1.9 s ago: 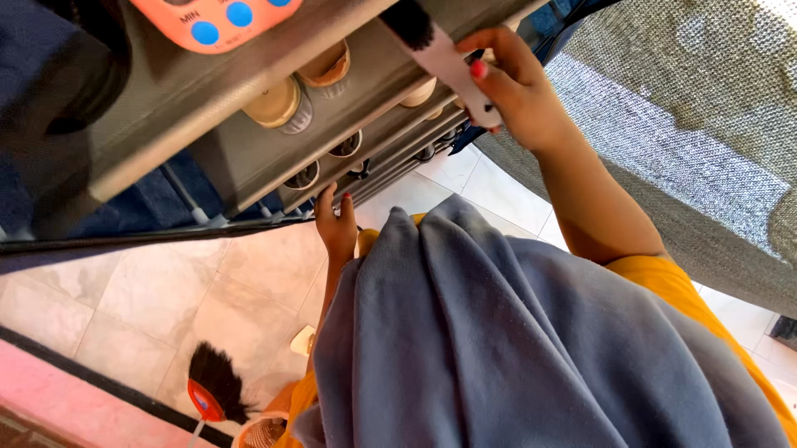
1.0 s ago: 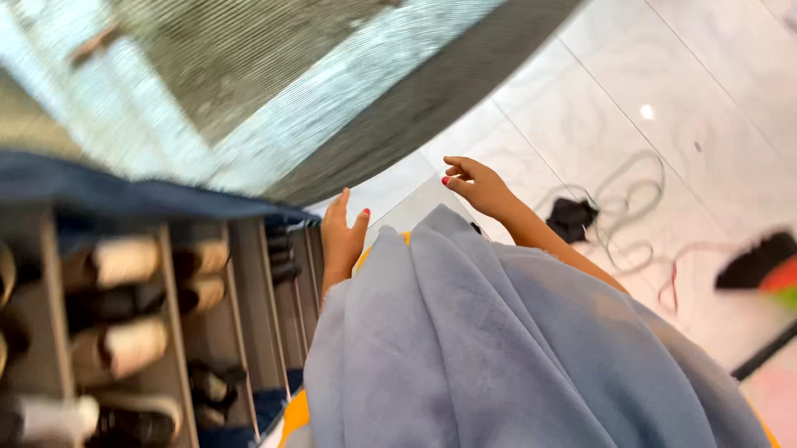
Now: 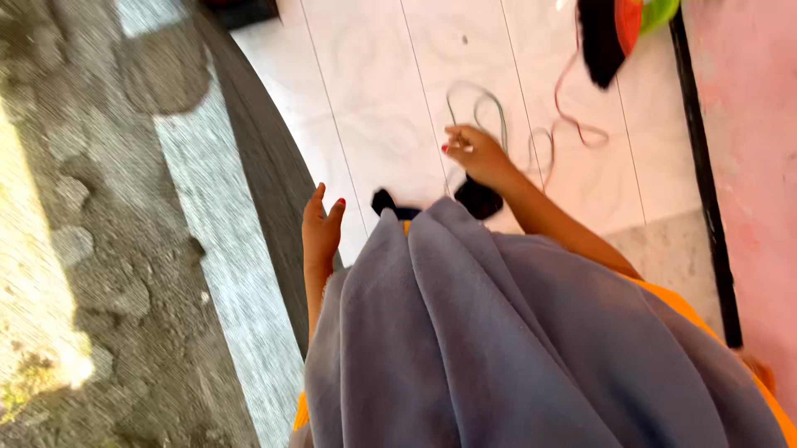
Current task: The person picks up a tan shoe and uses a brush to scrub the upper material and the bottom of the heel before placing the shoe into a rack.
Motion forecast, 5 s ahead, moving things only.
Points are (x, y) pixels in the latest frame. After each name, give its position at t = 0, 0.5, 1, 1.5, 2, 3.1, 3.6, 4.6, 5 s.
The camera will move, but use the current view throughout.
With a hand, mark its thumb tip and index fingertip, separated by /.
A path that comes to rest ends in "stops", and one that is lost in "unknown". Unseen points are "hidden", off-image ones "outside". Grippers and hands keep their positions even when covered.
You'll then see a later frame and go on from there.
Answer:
left hand: (342, 198)/(321, 181) (306, 91)/(292, 75) outside outside outside outside outside outside outside
right hand: (447, 148)/(447, 129) (414, 55)/(422, 40) outside outside outside outside outside outside outside

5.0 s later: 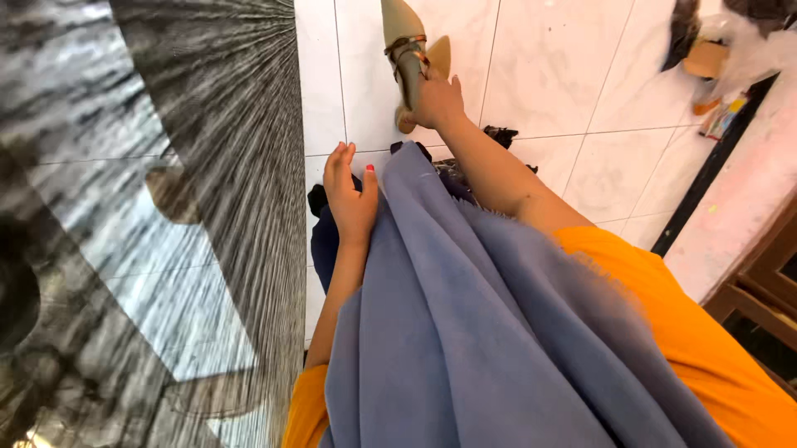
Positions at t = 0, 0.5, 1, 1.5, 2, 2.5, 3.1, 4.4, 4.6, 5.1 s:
tan pointed shoe with bronze straps: (406, 56) (431, 166) outside outside outside outside outside outside outside outside
long green and white cable: hidden hidden (446, 392) (446, 392) outside outside outside (461, 358) stops
left hand: (368, 171)/(351, 147) (451, 309)/(390, 252) outside outside outside outside outside outside outside outside
right hand: (408, 125)/(423, 90) (546, 386)/(539, 350) outside outside outside outside outside outside outside outside

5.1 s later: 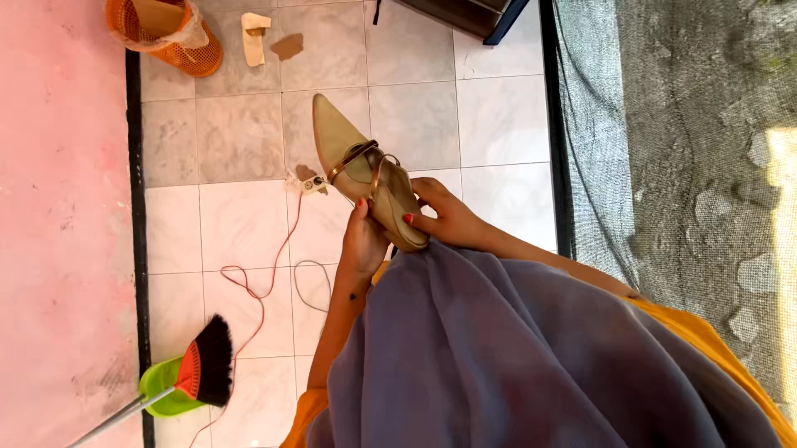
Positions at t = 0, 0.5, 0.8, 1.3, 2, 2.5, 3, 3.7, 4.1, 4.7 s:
tan pointed shoe with bronze straps: (364, 172) (391, 12) outside outside outside outside outside outside outside (389, 8)
pale pink shoe brush with black bristles: hidden hidden hidden hidden outside outside outside outside (412, 21) (406, 38)
left hand: (358, 198)/(386, 184) (390, 37)/(392, 31) outside outside outside outside outside outside outside outside
right hand: (408, 220)/(398, 185) (468, 67)/(457, 52) outside outside outside outside outside outside (382, 50)/(413, 56) (378, 71)/(408, 74)

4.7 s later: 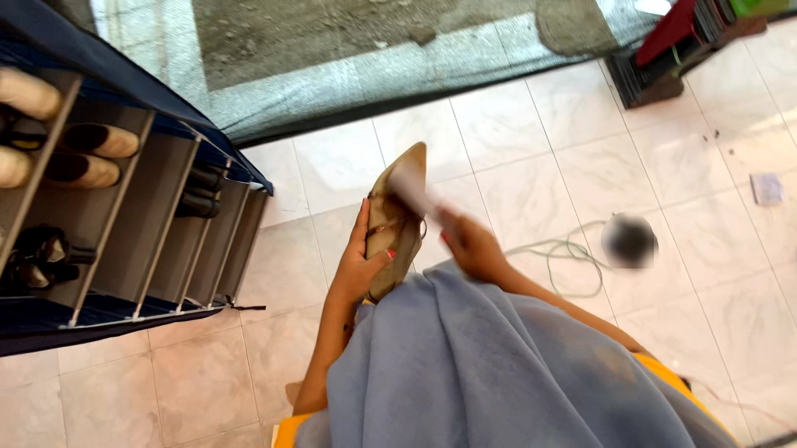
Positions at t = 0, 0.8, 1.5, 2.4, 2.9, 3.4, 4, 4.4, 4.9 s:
tan pointed shoe with bronze straps: (395, 221) (132, 286) (76, 307) (100, 226) (119, 231) (132, 240) (132, 331) (158, 302) (163, 291)
pale pink shoe brush with black bristles: (421, 199) (122, 207) (77, 225) (155, 180) (128, 181) (130, 222) (156, 248) (171, 249) (169, 222)
left hand: (386, 254)/(365, 198) (147, 321)/(93, 291) (112, 334)/(45, 336) (140, 245)/(87, 256) (163, 251)/(94, 262) (169, 268)/(96, 268) (163, 356)/(98, 354) (174, 333)/(122, 308) (176, 321)/(127, 291)
right hand: (451, 222)/(457, 189) (173, 236)/(146, 214) (131, 227)/(96, 211) (210, 168)/(174, 163) (178, 165)/(141, 152) (189, 210)/(149, 202) (201, 239)/(185, 222) (213, 245)/(196, 224) (212, 243)/(196, 218)

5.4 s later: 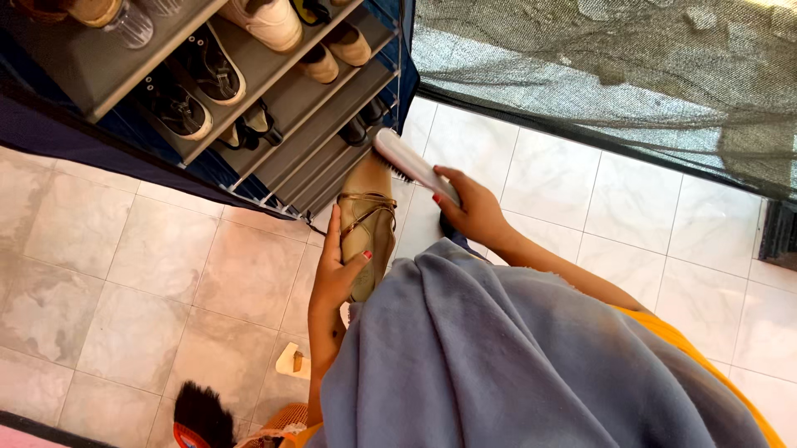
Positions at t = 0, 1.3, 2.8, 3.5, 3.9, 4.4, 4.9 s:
tan pointed shoe with bronze straps: (366, 221) (448, 157) (505, 68) (515, 119) (537, 213) (559, 362) (566, 406)
pale pink shoe brush with black bristles: (415, 165) (474, 128) (575, 87) (580, 140) (589, 245) (580, 405) (557, 433)
left hand: (366, 253)/(337, 204) (446, 184)/(420, 135) (478, 84)/(501, 35) (487, 130)/(515, 89) (507, 216)/(550, 182) (529, 346)/(582, 339) (538, 387)/(595, 388)
right hand: (438, 195)/(440, 166) (500, 162)/(491, 134) (553, 122)/(572, 112) (559, 169)/(579, 164) (568, 272)/(591, 273) (541, 411)/(568, 422) (524, 447)/outside

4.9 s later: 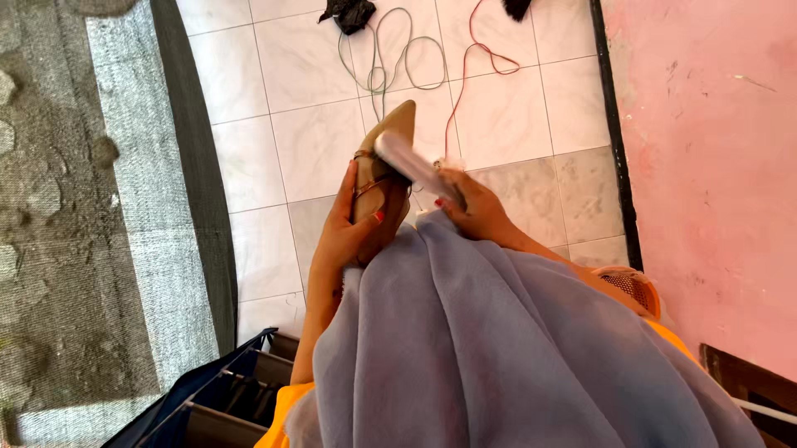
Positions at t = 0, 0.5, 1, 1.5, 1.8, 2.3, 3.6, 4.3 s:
tan pointed shoe with bronze straps: (382, 180) (377, 179) (372, 188) (305, 212) (270, 237) (246, 265) (229, 272) (229, 271)
pale pink shoe brush with black bristles: (416, 168) (434, 148) (418, 165) (355, 192) (326, 219) (310, 229) (293, 237) (288, 247)
left hand: (377, 215)/(353, 161) (372, 214)/(346, 157) (367, 228)/(339, 174) (303, 253)/(271, 196) (267, 276)/(238, 222) (240, 301)/(213, 250) (224, 307)/(198, 254) (224, 304)/(201, 251)
right hand: (443, 193)/(451, 161) (451, 189)/(459, 159) (440, 197)/(442, 166) (379, 221)/(378, 188) (351, 242)/(351, 209) (329, 267)/(331, 236) (319, 266)/(314, 239) (320, 271)/(312, 242)

